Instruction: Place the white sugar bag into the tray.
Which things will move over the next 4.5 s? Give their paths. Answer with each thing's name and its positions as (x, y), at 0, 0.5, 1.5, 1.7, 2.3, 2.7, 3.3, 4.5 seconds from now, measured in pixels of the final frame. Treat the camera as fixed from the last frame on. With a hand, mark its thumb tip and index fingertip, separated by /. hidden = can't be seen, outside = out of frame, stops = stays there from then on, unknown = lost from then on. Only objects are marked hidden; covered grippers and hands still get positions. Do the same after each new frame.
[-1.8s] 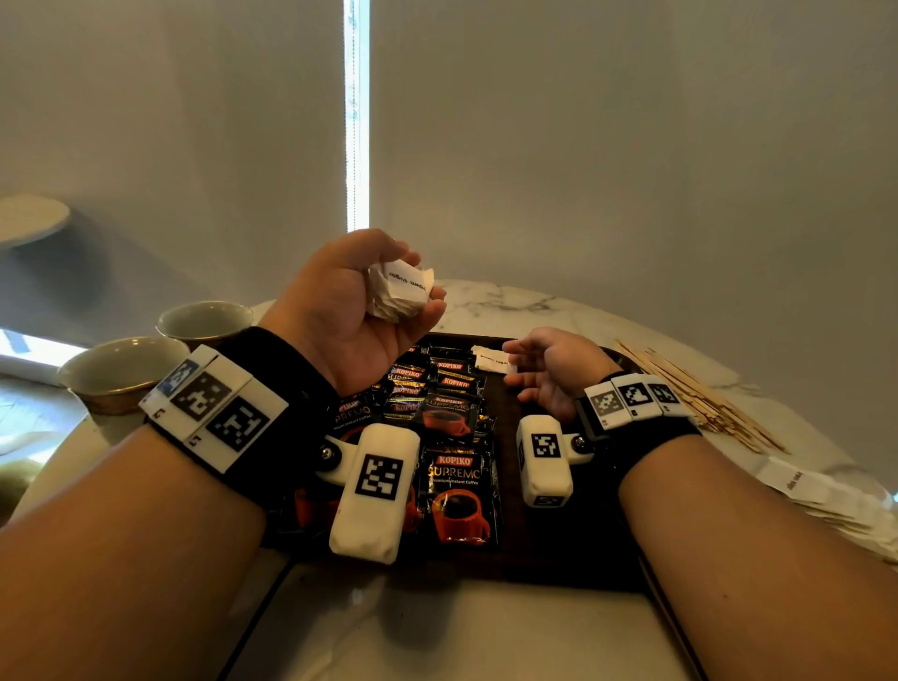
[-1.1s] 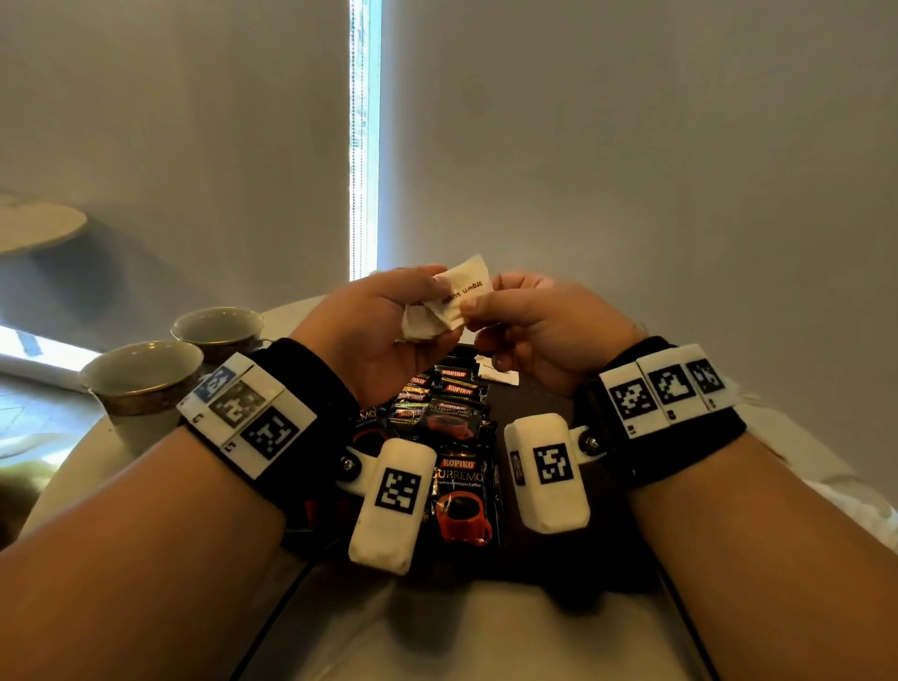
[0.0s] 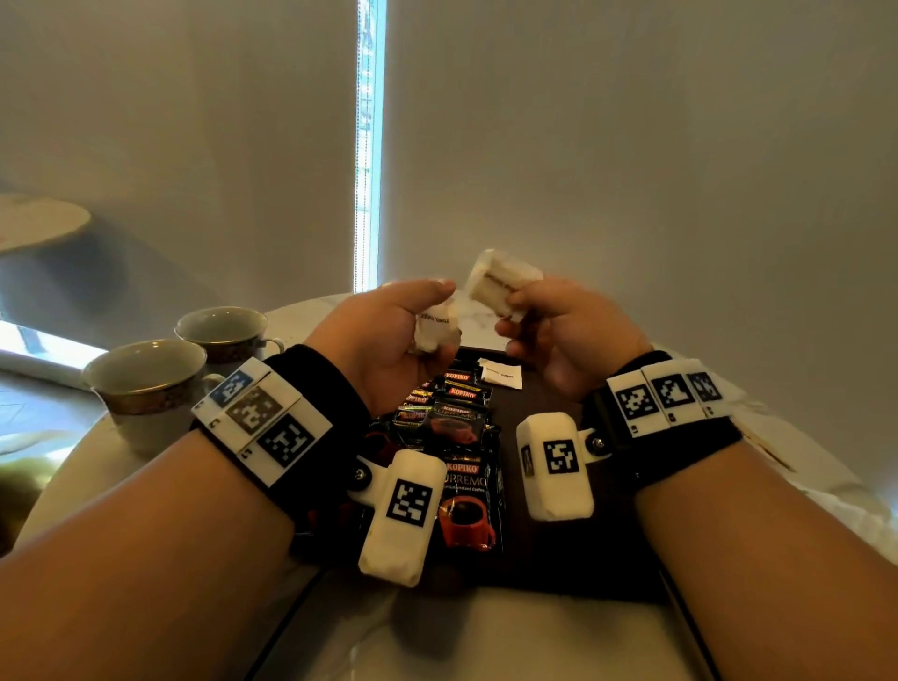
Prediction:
stack of white sugar packets: (436, 329) (422, 317) (422, 318) (421, 318) (423, 317) (424, 318) (426, 318) (437, 331)
white sugar packet: (502, 284) (551, 337) (545, 373) (545, 375) (537, 374) stops
left hand: (453, 287)/(453, 299) (440, 285)/(435, 294) (438, 285)/(438, 295) (438, 285)/(436, 294) (439, 286)/(438, 295) (441, 287)/(438, 297) (441, 282)/(439, 295) (472, 297)/(468, 304)
right hand: (507, 300)/(499, 291) (559, 354)/(554, 348) (550, 355)/(552, 363) (565, 353)/(564, 365) (553, 344)/(541, 358) (540, 348)/(524, 372) (556, 343)/(543, 368) (493, 299)/(481, 293)

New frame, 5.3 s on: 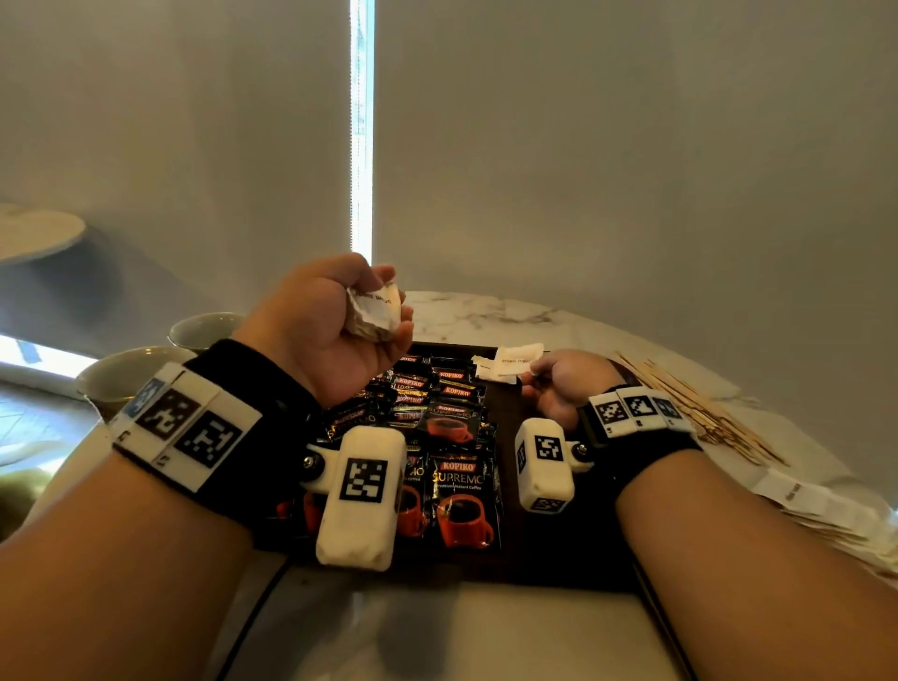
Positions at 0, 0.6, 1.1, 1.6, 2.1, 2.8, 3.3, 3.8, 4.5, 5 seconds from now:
stack of white sugar packets: (372, 313) (356, 330) (371, 338) (373, 338) (372, 338) (389, 339) (402, 357) (405, 360) (387, 344) (390, 344)
white sugar packet: (518, 358) (501, 372) stops
white sugar packet: hidden hidden hidden hidden hidden hidden (440, 314) (459, 330) (553, 345) (541, 374)
left hand: (383, 286)/(402, 272) (364, 304)/(384, 292) (382, 314)/(402, 301) (380, 308)/(405, 302) (377, 309)/(404, 302) (389, 321)/(417, 306) (423, 326)/(432, 314) (446, 314)/(455, 318) (410, 305)/(411, 313) (414, 303)/(418, 310)
right hand: (534, 374)/(521, 371) (524, 383)/(516, 373) (518, 368)/(516, 368) (524, 362)/(525, 365) (538, 349)/(534, 361) (555, 319)/(545, 326) (449, 327)/(455, 324) (454, 327)/(441, 308) (568, 354)/(565, 352) (567, 384)/(554, 379)

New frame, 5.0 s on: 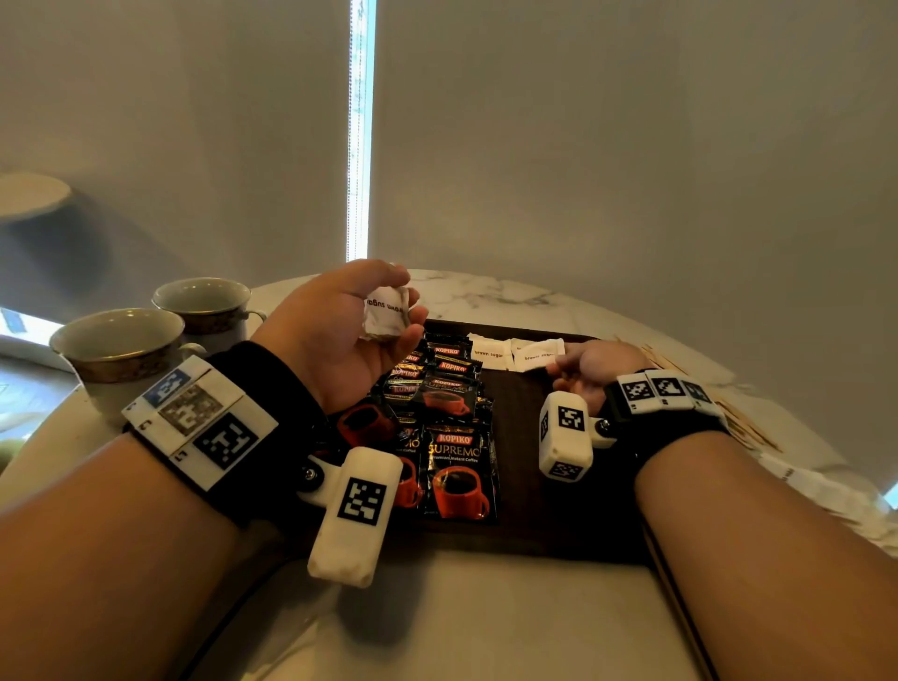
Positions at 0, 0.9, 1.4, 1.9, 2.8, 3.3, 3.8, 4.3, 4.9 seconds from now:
stack of white sugar packets: (384, 313) (385, 317) (385, 318) (400, 318) (401, 332) (402, 331) (404, 326) (389, 316) (389, 317)
white sugar packet: hidden hidden hidden hidden (450, 290) (456, 297) (460, 282) (522, 323) (501, 356)
left hand: (410, 271)/(414, 279) (413, 278)/(412, 284) (412, 278)/(415, 285) (396, 304)/(426, 278) (418, 305)/(434, 296) (430, 292)/(436, 293) (422, 284)/(431, 293) (409, 276)/(416, 275) (406, 277)/(416, 278)
right hand: (563, 364)/(550, 360) (554, 354)/(551, 348) (555, 342)/(554, 347) (561, 303)/(558, 309) (475, 289)/(469, 283) (452, 272)/(449, 271) (464, 287)/(467, 275) (536, 341)/(527, 336) (529, 370)/(511, 352)

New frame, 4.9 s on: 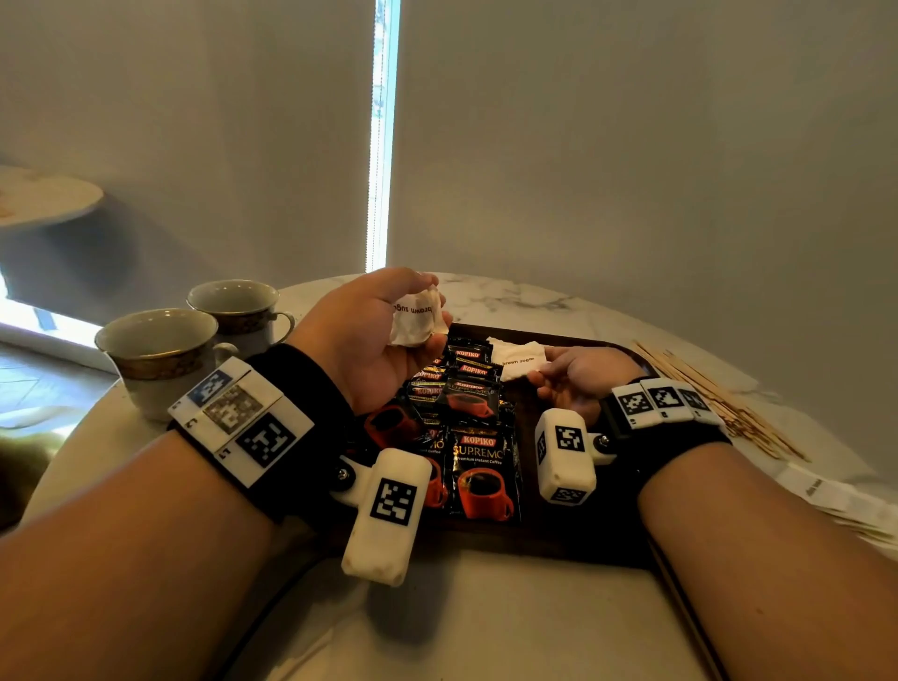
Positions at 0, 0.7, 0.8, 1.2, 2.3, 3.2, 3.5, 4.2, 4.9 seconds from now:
stack of white sugar packets: (415, 319) (417, 321) (418, 321) (418, 322) (419, 325) (432, 334) (433, 343) (427, 338) (415, 330)
white sugar packet: hidden hidden hidden hidden hidden (497, 295) (505, 312) (480, 293) (577, 321)
left hand: (433, 281)/(442, 281) (439, 284)/(444, 285) (439, 284)/(444, 285) (439, 285)/(444, 286) (422, 306)/(451, 290) (447, 302)/(464, 300) (472, 300)/(473, 306) (458, 304)/(460, 296) (446, 288)/(444, 290)
right hand: (549, 373)/(531, 355) (540, 372)/(526, 359) (538, 370)/(527, 359) (539, 360)/(533, 358) (531, 354)/(522, 359) (510, 277)/(512, 279) (495, 280)/(489, 274) (485, 303)/(481, 291) (585, 337)/(586, 332)

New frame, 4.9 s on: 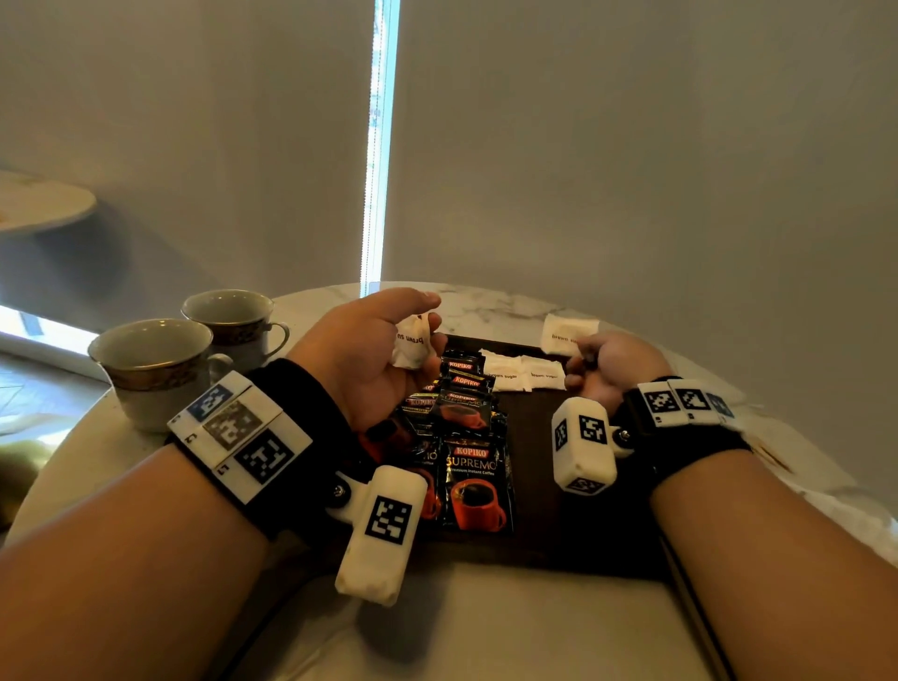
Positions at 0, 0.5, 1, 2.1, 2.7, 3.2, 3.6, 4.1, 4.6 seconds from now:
stack of white sugar packets: (410, 343) (410, 343) (410, 344) (409, 344) (423, 348) (418, 359) (421, 353) (424, 353) (415, 342)
white sugar packet: (568, 334) (550, 371) (547, 376) (546, 378) (546, 378) hidden hidden hidden hidden
white sugar packet: hidden hidden hidden hidden hidden (459, 329) (490, 313) (480, 318) (534, 330)
left hand: (440, 302)/(439, 303) (439, 302)/(438, 301) (439, 303)/(440, 303) (436, 305)/(439, 305) (420, 330)/(444, 315) (459, 320)/(451, 314) (435, 327)/(448, 308) (450, 320)/(454, 316) (437, 304)/(438, 314)
right hand: (577, 349)/(577, 344) (569, 383)/(562, 387) (571, 383)/(565, 384) (567, 364)/(558, 376) (567, 329)/(558, 339) (458, 334)/(454, 331) (497, 314)/(494, 308) (480, 314)/(473, 305) (548, 343)/(546, 337)

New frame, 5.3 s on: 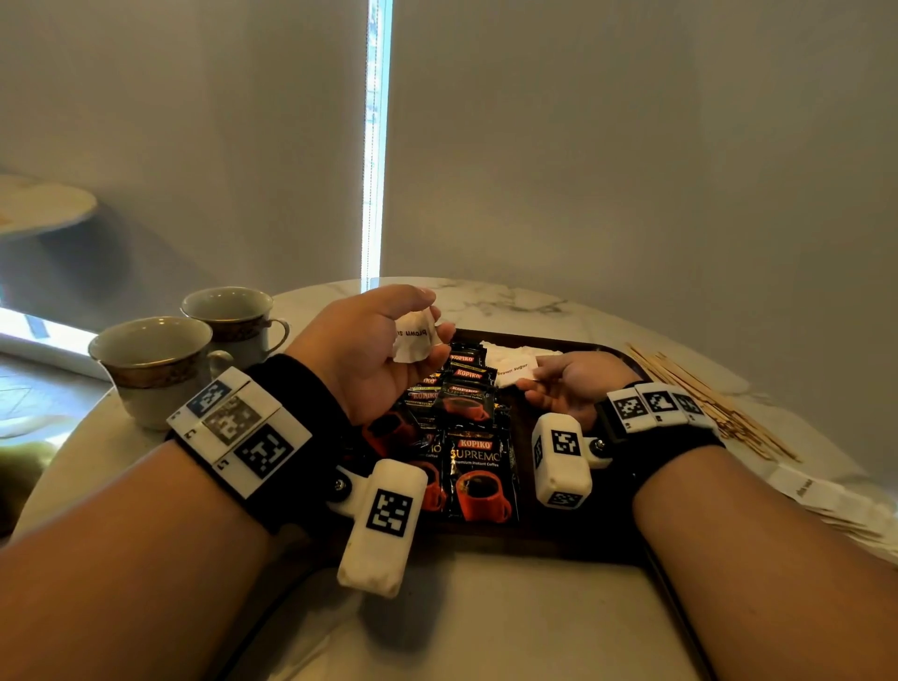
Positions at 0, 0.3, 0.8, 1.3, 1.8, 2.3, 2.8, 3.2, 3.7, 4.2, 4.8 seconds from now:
stack of white sugar packets: (413, 337) (413, 337) (413, 338) (412, 337) (413, 337) (421, 350) (414, 340) (422, 354) (412, 339) stops
white sugar packet: hidden hidden hidden hidden hidden (450, 309) (477, 318) (487, 336) (539, 282) (561, 366) (553, 373)
left hand: (435, 299)/(435, 307) (436, 300)/(436, 310) (434, 301)/(435, 308) (436, 300)/(436, 308) (428, 306)/(438, 303) (448, 316)/(459, 303) (440, 304)/(443, 311) (461, 326)/(459, 313) (436, 304)/(442, 301) stops
right hand: (540, 377)/(528, 369) (533, 381)/(520, 371) (534, 359)/(529, 366) (527, 350)/(522, 371) (527, 350)/(521, 371) (490, 291)/(489, 310) (498, 306)/(500, 302) (475, 306)/(476, 300) (546, 280)/(542, 273) (579, 373)/(573, 375) (571, 380)/(566, 382)

